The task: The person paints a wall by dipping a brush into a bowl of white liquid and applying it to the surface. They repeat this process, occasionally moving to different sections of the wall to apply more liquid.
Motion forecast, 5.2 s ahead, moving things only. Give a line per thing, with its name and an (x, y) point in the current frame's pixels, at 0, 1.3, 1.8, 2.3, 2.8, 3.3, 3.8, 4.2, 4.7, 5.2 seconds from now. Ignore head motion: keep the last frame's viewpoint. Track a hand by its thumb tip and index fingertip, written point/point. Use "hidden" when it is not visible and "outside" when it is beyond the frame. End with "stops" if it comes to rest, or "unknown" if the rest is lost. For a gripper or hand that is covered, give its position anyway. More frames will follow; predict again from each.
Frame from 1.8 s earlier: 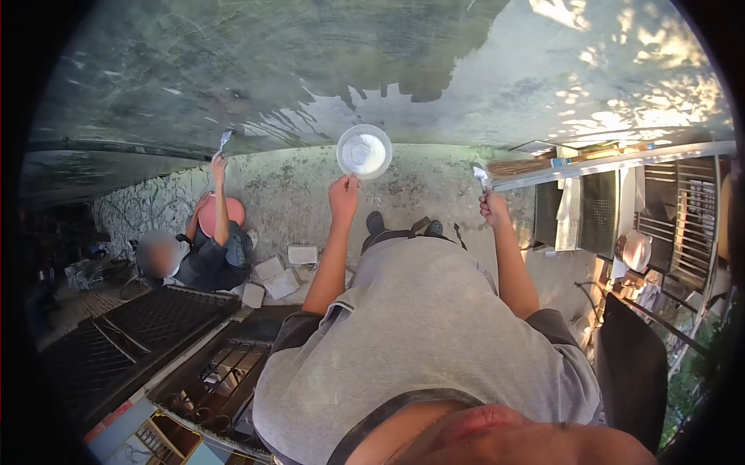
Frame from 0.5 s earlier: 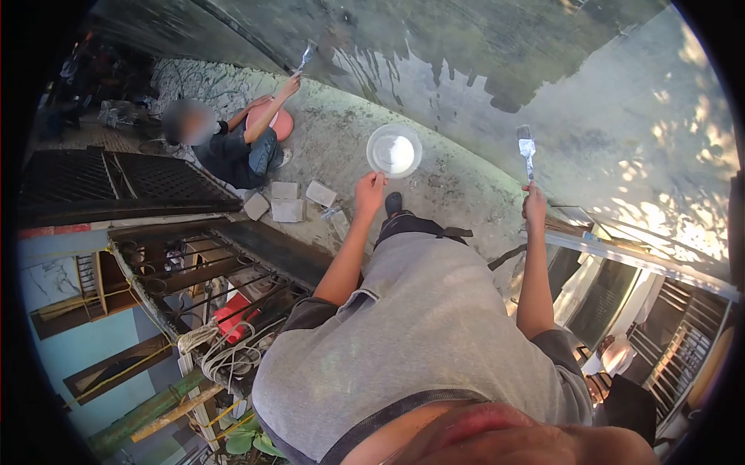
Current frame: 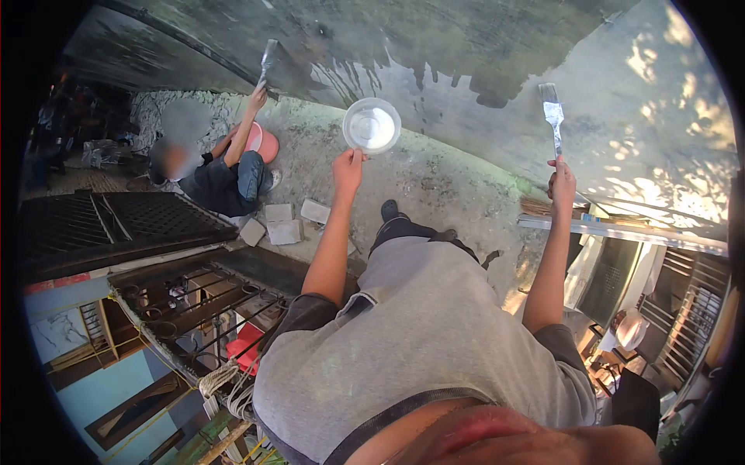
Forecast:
clear plastic bowl: (371, 126) (348, 100) (355, 88) (365, 96) (383, 107) (397, 114) (401, 124) (419, 145) (422, 178) (442, 184)
paint-stained brush: (555, 123) (491, 139) (545, 81) (491, 125) (542, 84) (559, 78) (547, 90) hidden (510, 164) (672, 91)
left hand: (359, 150)/(363, 157) (335, 122)/(340, 132) (341, 107)/(345, 116) (350, 112)/(352, 123) (366, 122)/(367, 132) (377, 128)/(377, 139) (387, 145)/(391, 156) (405, 169)/(409, 178) (406, 200)/(408, 207) (426, 205)/(427, 212)
right hand: (560, 157)/(549, 164) (484, 160)/(490, 172) (516, 112)/(504, 126) (481, 145)/(481, 159) (538, 119)/(528, 138) (547, 107)/(538, 122) (543, 107)/(534, 112) unknown

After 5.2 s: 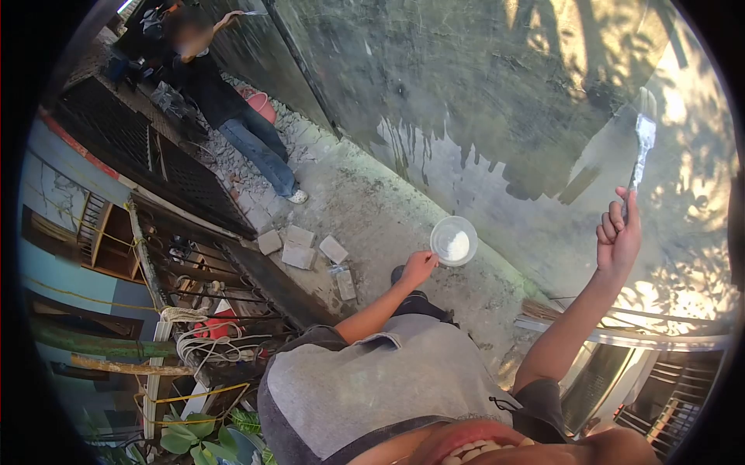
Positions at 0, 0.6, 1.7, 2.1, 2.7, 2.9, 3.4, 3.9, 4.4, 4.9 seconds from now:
clear plastic bowl: (454, 241) (456, 238) (440, 236) (446, 234) (462, 237) (463, 236) (472, 245) (469, 248) (471, 231) (471, 230)
paint-stained brush: (643, 146) (527, 275) (512, 292) (604, 162) (529, 252) (569, 208) (614, 178) (549, 259) (503, 263) (497, 261)
left hand: (436, 254)/(434, 262) (436, 253)/(435, 262) (421, 251)/(422, 260) (427, 247)/(426, 258) (441, 250)/(440, 259) (443, 249)/(441, 259) (451, 257)/(449, 266) (450, 257)/(446, 266) (451, 244)/(448, 253) (452, 241)/(448, 249)
right hand: (634, 195)/(619, 188) (527, 269)/(520, 272) (506, 289)/(502, 292) (597, 185)/(586, 193) (530, 256)/(525, 262) (564, 222)/(557, 230) (599, 209)/(587, 219) (546, 289)/(534, 298) (521, 292)/(526, 296) (512, 284)/(520, 287)

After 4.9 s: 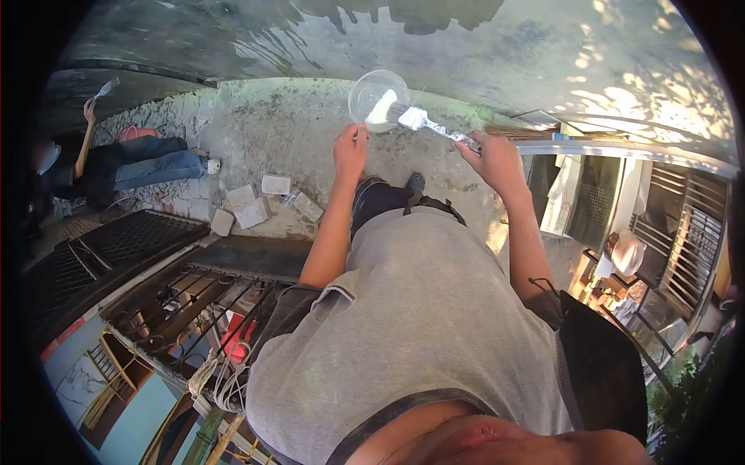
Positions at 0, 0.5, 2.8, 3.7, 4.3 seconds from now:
clear plastic bowl: (380, 101) (381, 90) (367, 92) (378, 89) (351, 100)
paint-stained brush: (428, 124) (449, 123) hidden outside hidden
left hand: (363, 126)/(365, 136) (368, 117)/(371, 130) (357, 117)/(363, 126) (363, 113)/(367, 124) (339, 128)/(346, 135)
right hand: (460, 147)/(473, 142) (483, 146)/(496, 140) unknown

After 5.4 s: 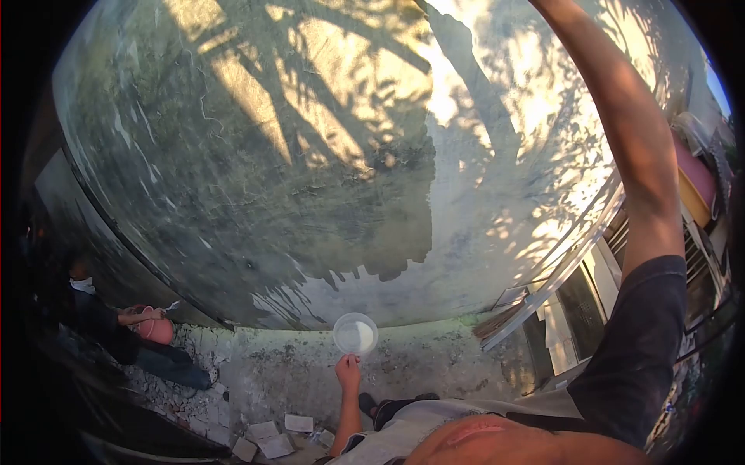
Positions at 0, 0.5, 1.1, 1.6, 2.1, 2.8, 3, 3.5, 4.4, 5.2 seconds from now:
clear plastic bowl: hidden (354, 345) (358, 339) (359, 347) (364, 341) (374, 333) (370, 339) stops
paint-stained brush: hidden (444, 45) (444, 275) (525, 148) (442, 282) (501, 192) (468, 192) (447, 303) (439, 263) (482, 184)

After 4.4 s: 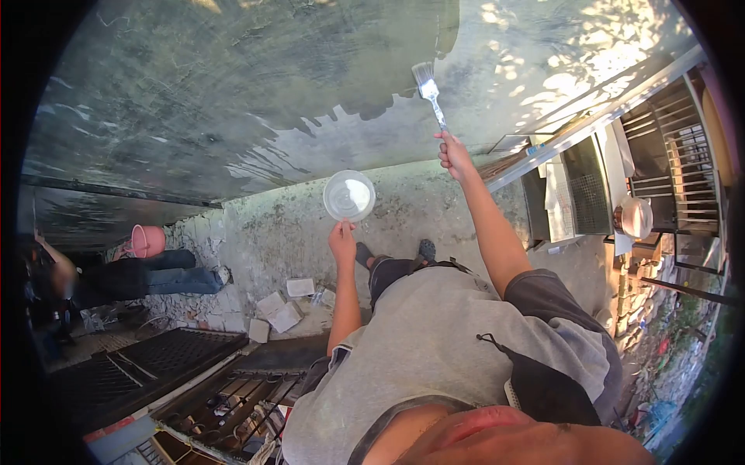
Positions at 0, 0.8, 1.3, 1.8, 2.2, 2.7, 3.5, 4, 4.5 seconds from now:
clear plastic bowl: (349, 196) (351, 194) (362, 188) (375, 179) (395, 163) (392, 167) (381, 174) (372, 187) (368, 193)
paint-stained brush: (433, 100) outside (454, 89) (464, 146) (444, 158) (438, 164) (505, 31) outside outside
left hand: (345, 220)/(352, 228) (348, 218)/(354, 225) (357, 211)/(364, 218) (370, 203)/(375, 213) (388, 186)/(391, 196) (385, 190)/(388, 198) (377, 199)/(382, 205) (369, 210)/(375, 216) (365, 216)/(371, 222)
right hand: (444, 131)/(436, 136) (519, 38)/(493, 35) (458, 124)/(450, 134) (489, 162)/(488, 169) (490, 159)/(480, 176) (467, 158)/(459, 161) (570, 63)/(552, 48) unknown

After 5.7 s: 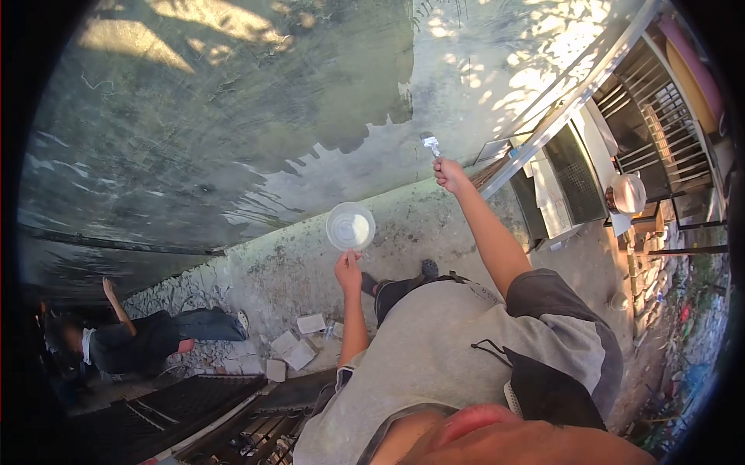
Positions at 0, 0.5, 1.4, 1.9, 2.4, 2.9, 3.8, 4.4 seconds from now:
paint-stained brush: (433, 148) (417, 41) (438, 169) (434, 71) (462, 23) (452, 190) (444, 168) (437, 152)
right hand: (436, 158)/(434, 162) (433, 68)/(419, 70) (436, 173)/(433, 178) (444, 94)/(436, 98) (470, 44)/(454, 46) (452, 191)/(448, 197) outside (447, 162)/(441, 169)

